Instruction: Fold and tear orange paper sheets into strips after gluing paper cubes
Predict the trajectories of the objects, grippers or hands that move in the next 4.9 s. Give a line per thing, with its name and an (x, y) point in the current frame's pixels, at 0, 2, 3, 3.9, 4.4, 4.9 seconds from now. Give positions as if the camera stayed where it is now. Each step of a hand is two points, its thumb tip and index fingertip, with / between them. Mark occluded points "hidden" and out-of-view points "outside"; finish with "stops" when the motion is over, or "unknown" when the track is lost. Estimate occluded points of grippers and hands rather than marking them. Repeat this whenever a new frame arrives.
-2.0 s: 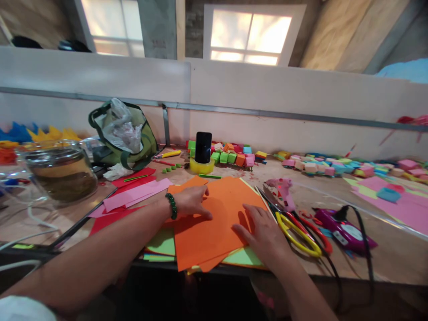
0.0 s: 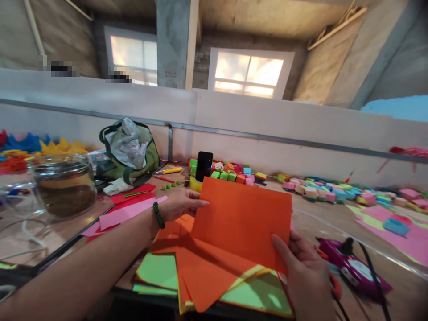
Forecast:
orange paper sheet: (243, 223) (222, 237) (216, 233) stops
thin wooden stick: hidden hidden hidden (249, 214) (229, 234) (230, 235)
left hand: (211, 205)/(210, 207) (217, 272)/(219, 266) (225, 247)/(225, 254) (231, 226)/(237, 226) (233, 236)/(227, 245) (232, 239)/(226, 245)
right hand: (274, 237)/(277, 225) (301, 269)/(293, 256) (301, 266)/(287, 250) (248, 206)/(251, 216) (238, 216)/(240, 223) (263, 211)/(260, 221)

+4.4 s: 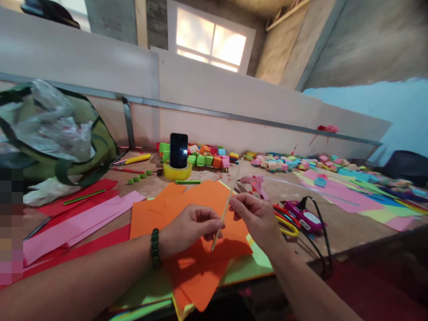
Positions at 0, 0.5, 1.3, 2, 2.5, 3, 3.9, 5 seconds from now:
thin wooden stick: (221, 220) (222, 220) (246, 211) (260, 224) (258, 233) (256, 240) hidden hidden
left hand: (227, 222)/(220, 232) (226, 226)/(219, 232) (227, 231)/(219, 236) (227, 244)/(218, 247) (225, 249)/(217, 253) (222, 251)/(213, 256) (223, 255)/(226, 232) (216, 229)/(203, 211)
right hand: (229, 200)/(229, 206) (252, 190)/(249, 200) (285, 182)/(279, 187) (358, 209)/(340, 226) (383, 214)/(373, 221) (406, 275)/(415, 292) (275, 208)/(273, 205) (266, 215)/(262, 214)

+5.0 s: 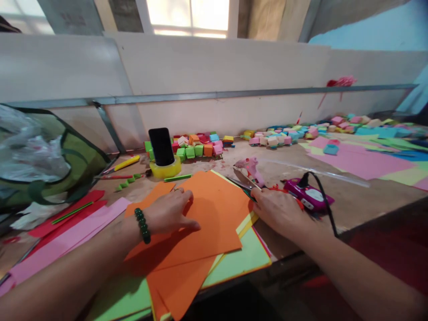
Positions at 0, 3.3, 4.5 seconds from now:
orange paper sheet: (191, 225) (161, 223) hidden
left hand: (202, 225)/(190, 207) (127, 292)/(156, 273) unknown
right hand: (260, 200)/(257, 199) (245, 224)/(233, 222) unknown

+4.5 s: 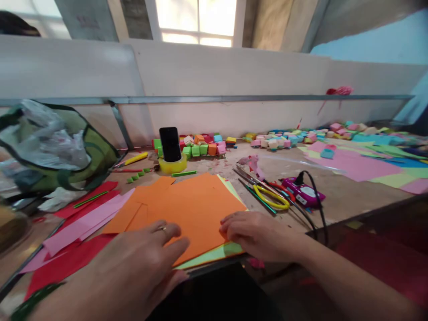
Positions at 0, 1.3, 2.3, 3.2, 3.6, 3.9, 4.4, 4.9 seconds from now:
orange paper sheet: hidden (185, 228) (189, 222) (186, 223) (189, 224) (187, 228) (192, 222) hidden
green utility knife: (257, 197) (246, 204) (235, 248) (281, 201) (267, 218) (268, 223) stops

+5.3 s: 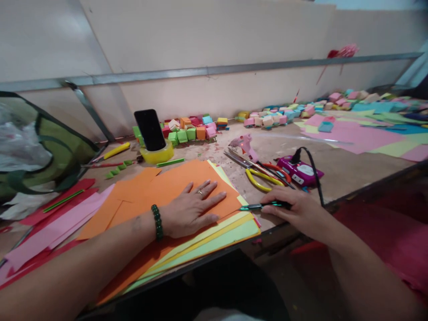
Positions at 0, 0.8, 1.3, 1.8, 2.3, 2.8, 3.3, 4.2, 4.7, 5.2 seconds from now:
orange paper sheet: hidden hidden (182, 210) (177, 210) hidden hidden hidden (187, 206) (188, 204) (189, 202)
green utility knife: (264, 206) (255, 212) (252, 212) (250, 211) (248, 212) (243, 216) (241, 217) (248, 215) (240, 219) (234, 224)
right hand: (265, 207)/(262, 206) (260, 212)/(258, 212) (257, 211)/(257, 212) (256, 211)/(253, 210) (251, 213)/(249, 212) (247, 217)/(245, 216) (243, 219)/(242, 219) (250, 218)/(248, 216) (245, 222)/(242, 219) (241, 225)/(238, 224)

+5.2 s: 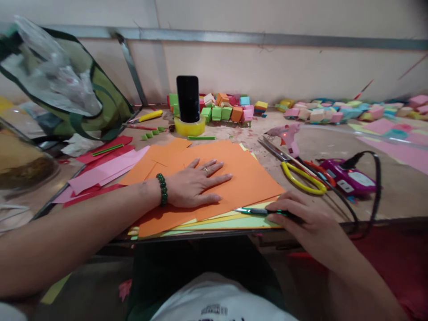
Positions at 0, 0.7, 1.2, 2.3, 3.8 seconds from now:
green utility knife: (265, 212) (258, 213) (255, 216) (234, 227) (289, 178)
right hand: (274, 215)/(269, 213) (262, 214)/(258, 212) (258, 216)/(255, 216) (249, 225)/(245, 225) (274, 189)/(272, 178)

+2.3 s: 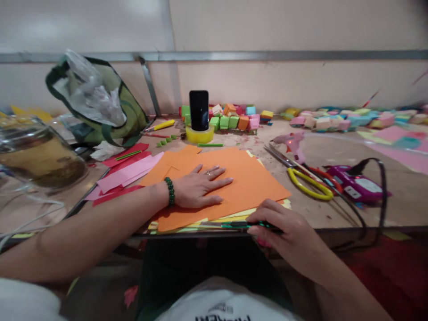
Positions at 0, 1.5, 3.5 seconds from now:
orange paper sheet: hidden (233, 187) (215, 186)
green utility knife: (241, 226) (292, 182) (311, 198)
right hand: (255, 224)/(251, 224) (278, 192)/(276, 183) (273, 210)/(247, 204)

